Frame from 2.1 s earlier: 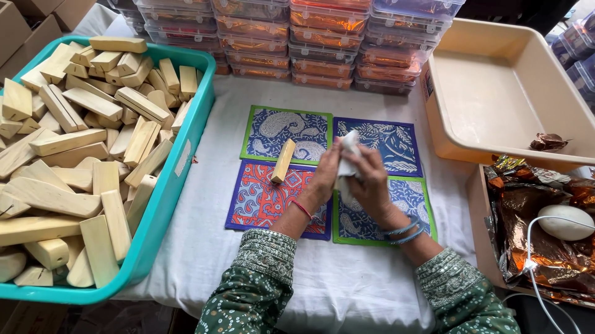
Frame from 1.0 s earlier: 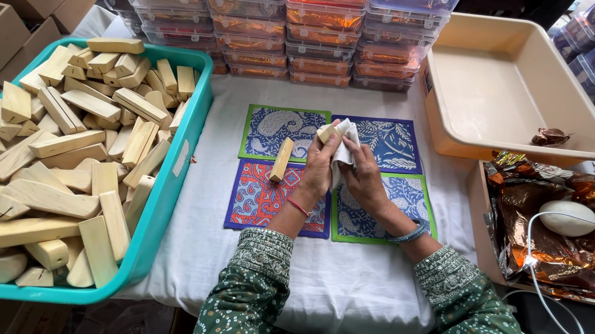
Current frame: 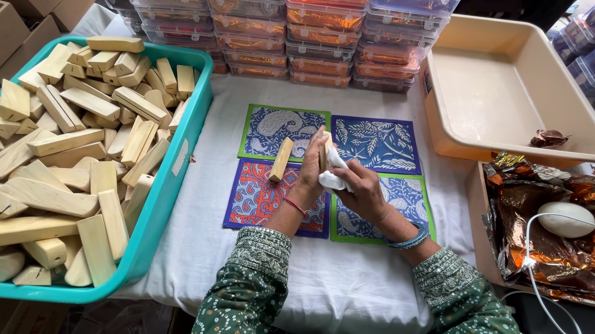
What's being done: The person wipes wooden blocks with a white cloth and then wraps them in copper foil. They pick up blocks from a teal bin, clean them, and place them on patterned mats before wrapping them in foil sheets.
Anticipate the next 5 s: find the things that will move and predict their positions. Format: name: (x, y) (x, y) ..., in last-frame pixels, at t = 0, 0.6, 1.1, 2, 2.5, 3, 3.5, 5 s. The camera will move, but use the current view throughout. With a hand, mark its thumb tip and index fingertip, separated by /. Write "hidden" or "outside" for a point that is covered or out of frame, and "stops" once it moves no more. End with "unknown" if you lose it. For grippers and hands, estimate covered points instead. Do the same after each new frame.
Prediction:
white cloth: (335, 171) (366, 144) (343, 158) (350, 162) (374, 138) (332, 163) (365, 155) (338, 169)
grooved wooden block: (325, 152) (336, 163) (329, 142) (350, 144) (345, 159) (324, 138) (353, 164) (342, 133)
left hand: (323, 136)/(327, 125) (330, 135)/(345, 135) (308, 128)/(329, 128) (339, 137)/(355, 126) (355, 149)/(352, 127) (309, 126)/(325, 121) (360, 181)/(349, 164) (330, 132)/(337, 125)
right hand: (329, 186)/(331, 169) (373, 143)/(374, 138) (330, 172)/(343, 153) (344, 164)/(352, 154) (379, 138)/(378, 134) (331, 186)/(325, 167) (362, 145)/(358, 148) (338, 180)/(339, 166)

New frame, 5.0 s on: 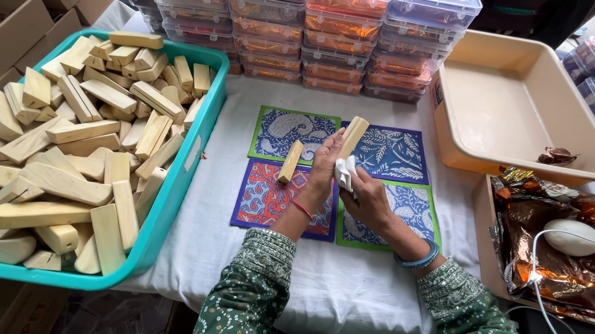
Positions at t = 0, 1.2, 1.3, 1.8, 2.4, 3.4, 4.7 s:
white cloth: (346, 173) (386, 144) (380, 147) (374, 150) (421, 164) (437, 195) (437, 195)
grooved wooden block: (351, 138) (296, 123) (278, 123) (283, 149) (275, 154) stops
left hand: (339, 137)/(347, 130) (305, 132)/(292, 129) (288, 133)/(273, 133) (280, 141)/(268, 144) (387, 202)/(388, 182) (378, 218)/(382, 199) (381, 188)/(367, 137)
right hand: (345, 185)/(347, 170) (386, 147)/(387, 144) (381, 150)/(383, 150) (373, 159)/(380, 156) (422, 173)/(427, 154) (533, 207)/(539, 192) (454, 137)/(457, 131)

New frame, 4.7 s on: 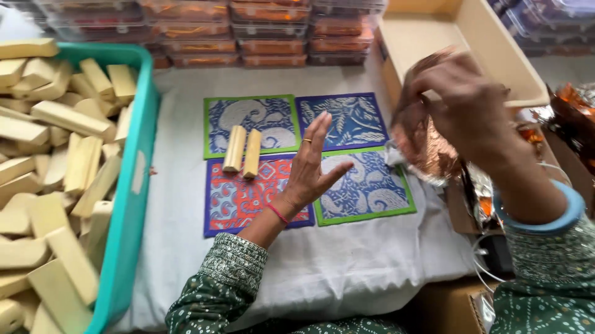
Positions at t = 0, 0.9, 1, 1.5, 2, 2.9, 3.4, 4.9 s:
copper and silver foil sheet: (426, 135) (338, 156) (337, 157) (331, 172) (330, 186) (336, 179) (335, 183) (336, 187)
copper and silver foil sheet: hidden hidden hidden hidden hidden (485, 133) (447, 129) (477, 147)
left hand: (352, 163)/(328, 115) (315, 149)/(315, 150) (314, 150)/(314, 151) (315, 154)/(314, 150) (320, 163)/(317, 149) (315, 158)/(314, 166) (316, 161)/(309, 171) (319, 164)/(302, 173)
right hand: (414, 99)/(416, 92) (344, 93)/(349, 87) (344, 96)/(350, 89) (346, 140)/(350, 109) (347, 155)/(347, 137) (535, 139)/(548, 122) (493, 139)/(502, 141) (494, 165)/(520, 143)

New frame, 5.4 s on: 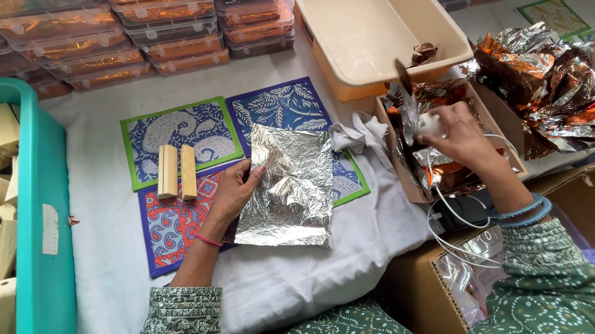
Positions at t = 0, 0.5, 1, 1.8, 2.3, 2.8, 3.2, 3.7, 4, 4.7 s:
grooved wooden block: (189, 172) (189, 172) (189, 172) (193, 179) (244, 116) (264, 142) (266, 142) (263, 143) (264, 144) (269, 141)
copper and silver foil sheet: (287, 186) (282, 176) (272, 173) (280, 179) (269, 179) (275, 181) (274, 182) (272, 180) (273, 178) (271, 184)
left hand: (263, 168)/(248, 181) (260, 167)/(254, 170) (240, 165)/(227, 151) (263, 181)/(254, 172) (260, 185)/(258, 176) (264, 186)/(256, 177) (266, 186)/(255, 176) (265, 186)/(254, 176) (264, 178)/(252, 174) (259, 154)/(250, 131)
right hand: (417, 141)/(430, 114) (405, 105)/(407, 86) (268, 138)/(261, 125) (200, 176)/(174, 176) (250, 131)/(236, 110) (269, 142)/(258, 131) (273, 150)/(261, 135) (266, 150)/(260, 132) (275, 127)/(275, 116) (277, 126)/(277, 123)

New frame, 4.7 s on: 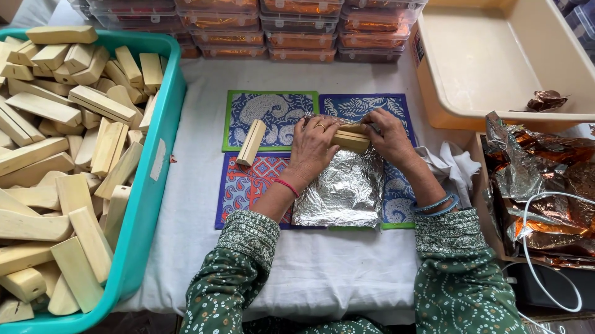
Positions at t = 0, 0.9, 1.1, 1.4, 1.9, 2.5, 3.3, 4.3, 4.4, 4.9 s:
left hand: (338, 149)/(337, 125) (326, 140)/(340, 120) (327, 143)/(330, 133) (320, 141)/(335, 122) (325, 146)/(330, 138) (329, 144)/(328, 124) (329, 145)/(335, 136) (319, 141)/(324, 137) (321, 141)/(323, 141) (336, 147)/(322, 148)
right hand: (363, 127)/(364, 124) (364, 149)/(359, 143) (364, 149)/(360, 142) (364, 148)/(360, 143) (365, 142)/(372, 143) (355, 150)/(352, 132) (358, 136)/(358, 130) (364, 156)/(359, 149) (364, 155)/(359, 149) (363, 144)/(368, 136)

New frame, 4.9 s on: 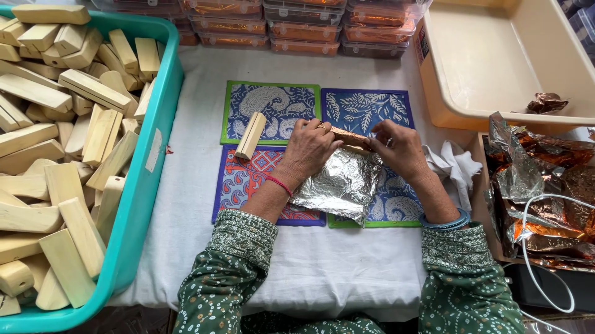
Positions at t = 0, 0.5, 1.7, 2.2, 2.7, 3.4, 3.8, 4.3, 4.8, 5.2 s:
copper and silver foil sheet: (338, 177) (342, 179) (337, 178) (336, 173) (338, 171) (343, 164) (343, 163) (343, 164) (341, 167) (340, 161)
left hand: (341, 143)/(327, 144) (345, 145)/(342, 117) (335, 147)/(337, 128) (330, 144)/(335, 122) (331, 144)/(337, 123) (340, 165)/(332, 151) (338, 166)/(332, 156) (333, 170)/(327, 158) (330, 147)/(333, 126) (320, 137)/(322, 126)
right hand: (368, 141)/(374, 133) (365, 153)/(370, 142) (365, 154)/(369, 141) (364, 153)/(369, 138) (362, 153)/(369, 138) (359, 155)/(369, 142) (358, 149)/(364, 138) (356, 153)/(358, 134) (357, 153)/(361, 138) (373, 140)/(370, 128)

